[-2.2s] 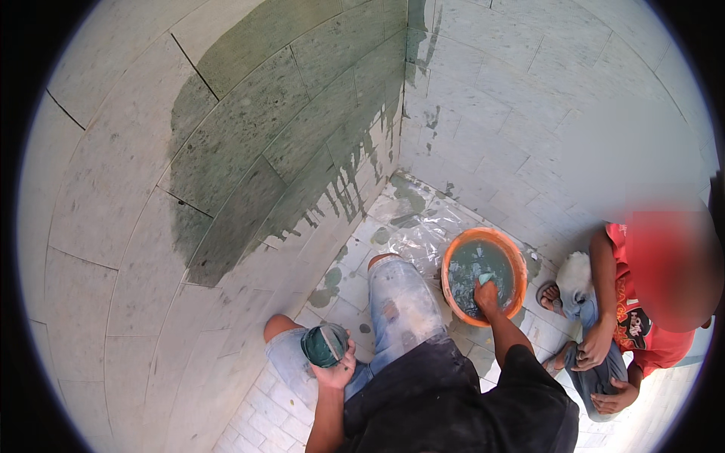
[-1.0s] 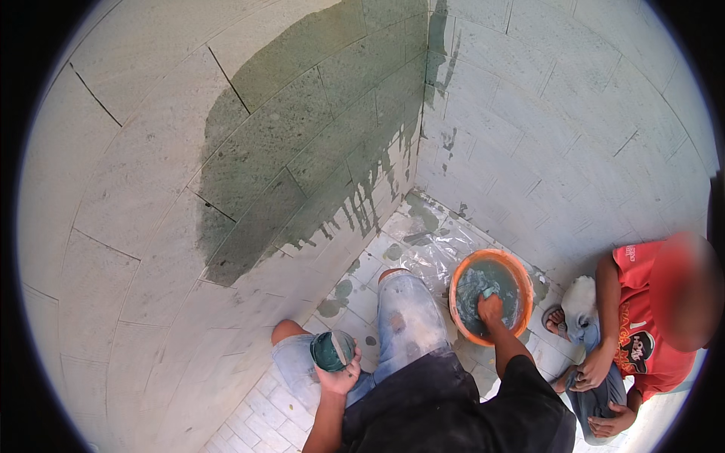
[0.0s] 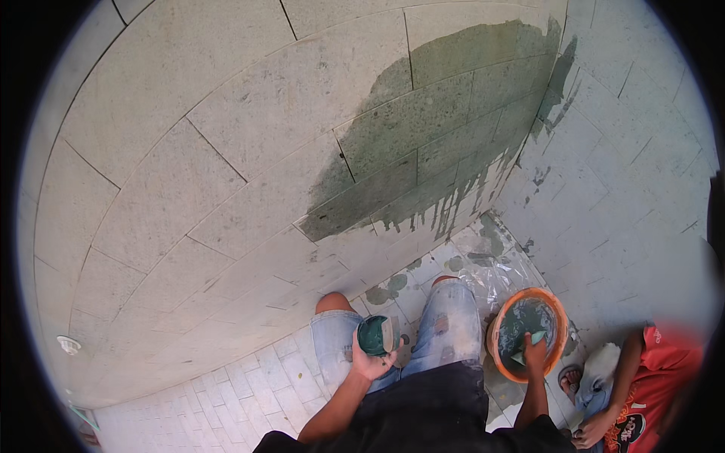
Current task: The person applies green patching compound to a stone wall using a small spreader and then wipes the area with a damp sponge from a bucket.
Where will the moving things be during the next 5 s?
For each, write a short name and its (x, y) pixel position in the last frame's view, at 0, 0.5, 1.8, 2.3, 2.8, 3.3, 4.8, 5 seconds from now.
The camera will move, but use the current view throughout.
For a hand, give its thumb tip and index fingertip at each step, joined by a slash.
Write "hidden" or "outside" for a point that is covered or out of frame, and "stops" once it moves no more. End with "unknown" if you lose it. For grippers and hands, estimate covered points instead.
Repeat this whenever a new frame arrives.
light green sponge: (530, 344) (472, 133) (461, 144) (339, 259) (294, 289) (437, 192) (481, 144) (508, 136)
cup of green compound with spreader: (377, 335) (371, 334) (374, 341) (367, 348) (325, 379) (306, 383) (291, 386) (291, 384)
left hand: (362, 326)/(389, 322) (352, 326)/(384, 322) (360, 334)/(386, 328) (354, 338)/(379, 334) (320, 369)/(344, 359) (308, 373)/(319, 356) (295, 377)/(307, 360) (291, 376)/(309, 360)
right hand: (527, 333)/(534, 332) (452, 138)/(501, 103) (453, 162)/(478, 127) (356, 282)/(340, 236) (313, 310)/(287, 280) (432, 205)/(444, 176) (479, 140)/(494, 137) (509, 133)/(526, 136)

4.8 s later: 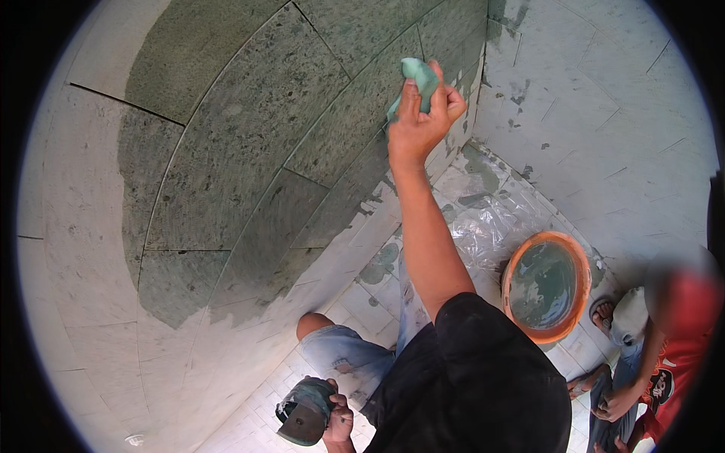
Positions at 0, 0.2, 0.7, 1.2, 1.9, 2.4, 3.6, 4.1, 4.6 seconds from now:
light green sponge: (416, 85) (454, 58) (283, 268) (474, 29) (465, 90) (443, 95) (299, 271) (342, 196) (266, 206)
cup of green compound with spreader: (306, 410) (306, 407) (303, 403) (312, 389) (307, 387) (315, 379) (312, 395) (313, 388) (311, 386)
left hand: (307, 400)/(313, 381) (304, 400)/(315, 380) (301, 396)/(316, 374) (309, 383)/(324, 361) (305, 380)/(319, 359) (315, 371)/(330, 353) (307, 389)/(320, 372) (309, 384)/(322, 369) (308, 379)/(324, 361)
right hand: (409, 81)/(432, 67) (454, 53)/(482, 49) (300, 281)/(281, 271) (476, 29)/(484, 14) (470, 89)/(476, 76) (447, 96)/(450, 84) (303, 276)/(304, 240) (346, 213)/(331, 197) (269, 227)/(256, 198)

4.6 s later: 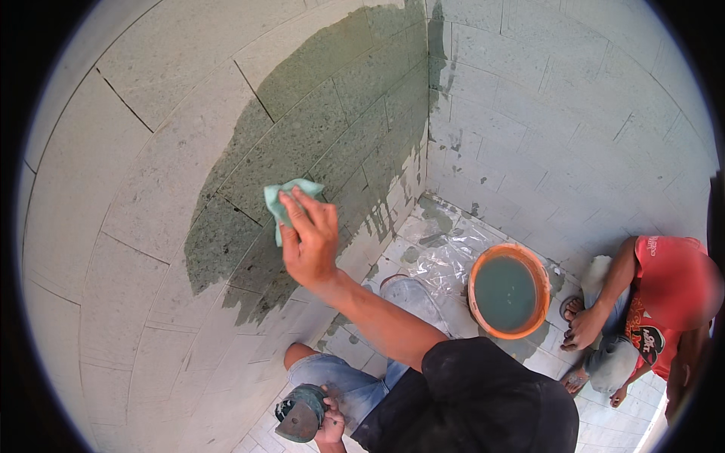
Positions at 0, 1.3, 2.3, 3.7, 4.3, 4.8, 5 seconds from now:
light green sponge: (288, 204) (394, 36) (453, 243) (488, 295) (504, 296) (502, 284) (504, 282)
cup of green compound with spreader: (301, 412) (305, 402) (319, 379) (331, 355) (339, 353) (347, 347) (349, 345)
left hand: (298, 406)/(313, 386) (304, 397)/(315, 381) (314, 373)/(334, 356) (319, 356)/(341, 340) (324, 351)/(346, 339) (328, 348)/(349, 334) (326, 347)/(350, 333)
right hand: (285, 223)/(283, 195) (401, 32)/(404, 22) (482, 225)/(448, 224) (493, 271)/(484, 279) (496, 291)/(504, 277) stops

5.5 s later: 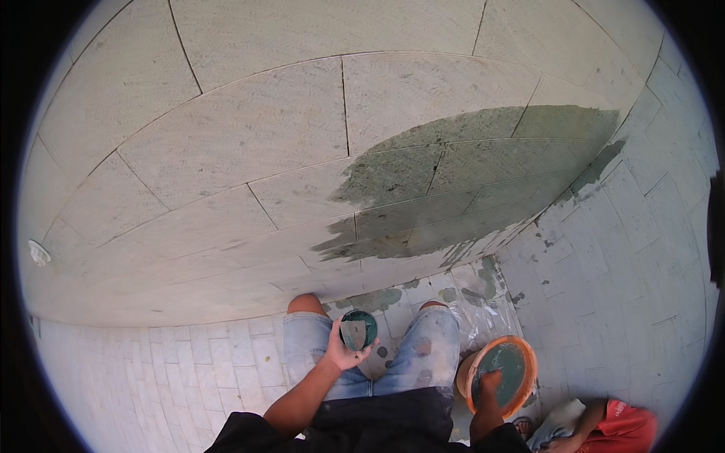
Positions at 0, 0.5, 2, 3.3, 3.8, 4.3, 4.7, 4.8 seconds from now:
light green sponge: hidden hidden hidden (388, 202) (442, 224) (369, 198) (411, 273) (444, 254)
cup of green compound with spreader: (358, 330) (361, 330) (354, 327) (340, 336) (338, 337) (337, 338) (313, 350) (308, 354)
left hand: (336, 317)/(367, 321) (341, 315)/(369, 321) (340, 316)/(367, 322) (327, 328)/(355, 326) (319, 325)/(353, 326) (325, 329)/(351, 327) (309, 339)/(334, 335) (304, 343)/(329, 338)
right hand: (486, 373)/(492, 369) (488, 369)/(491, 371) (503, 369)/(506, 370) (355, 232)/(352, 210) (417, 266)/(424, 236) (345, 239)/(348, 228) (410, 284)/(411, 272) (440, 267)/(440, 252)

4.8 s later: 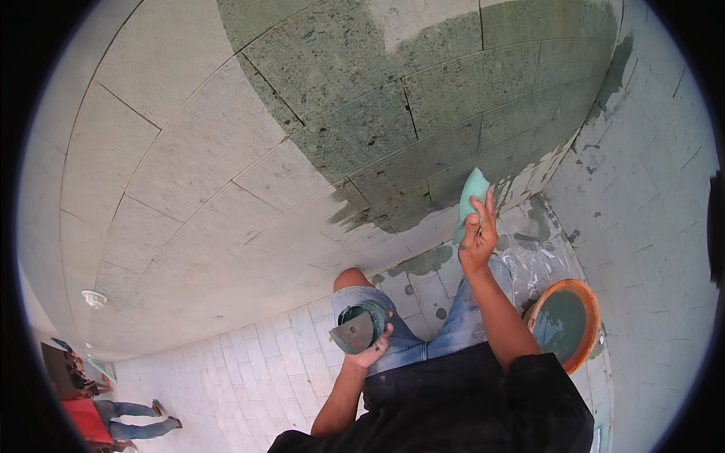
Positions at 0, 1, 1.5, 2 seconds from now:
light green sponge: (472, 200) (284, 69) (412, 263) (459, 195)
cup of green compound with spreader: (358, 327) (363, 341) stops
left hand: (353, 317)/(377, 308) (354, 332)/(377, 321) stops
right hand: (470, 215)/(469, 199) (263, 161)/(267, 133) (416, 271)/(412, 262) (467, 197)/(468, 182)

